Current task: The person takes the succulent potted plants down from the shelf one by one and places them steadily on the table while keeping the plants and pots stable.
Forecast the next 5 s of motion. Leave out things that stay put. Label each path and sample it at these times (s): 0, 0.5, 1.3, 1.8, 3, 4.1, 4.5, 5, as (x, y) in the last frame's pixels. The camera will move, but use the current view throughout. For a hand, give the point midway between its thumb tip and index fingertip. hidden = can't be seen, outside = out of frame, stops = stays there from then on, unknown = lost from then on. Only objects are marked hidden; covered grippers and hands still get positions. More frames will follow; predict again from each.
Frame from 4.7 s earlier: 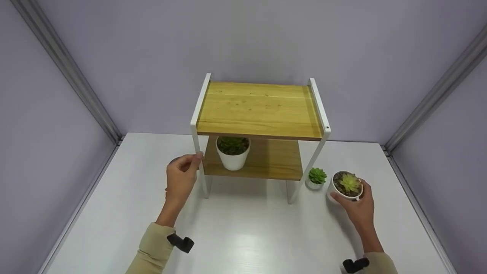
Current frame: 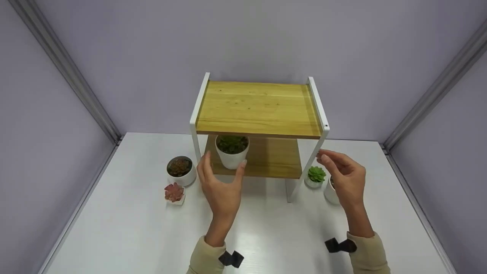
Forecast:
left hand: (228, 156) (231, 151) (232, 141) (232, 140) (233, 139) (233, 143) (233, 147) (234, 153)
right hand: (322, 154) (318, 149) (312, 147) stops

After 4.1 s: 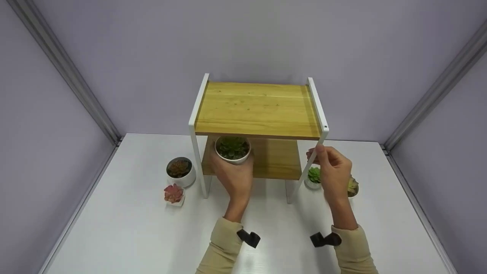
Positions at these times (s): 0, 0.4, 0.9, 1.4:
green succulent in large round white pot: (233, 150) (232, 153) (231, 160) (220, 168)
left hand: (233, 144) (232, 149) (234, 155) (223, 164)

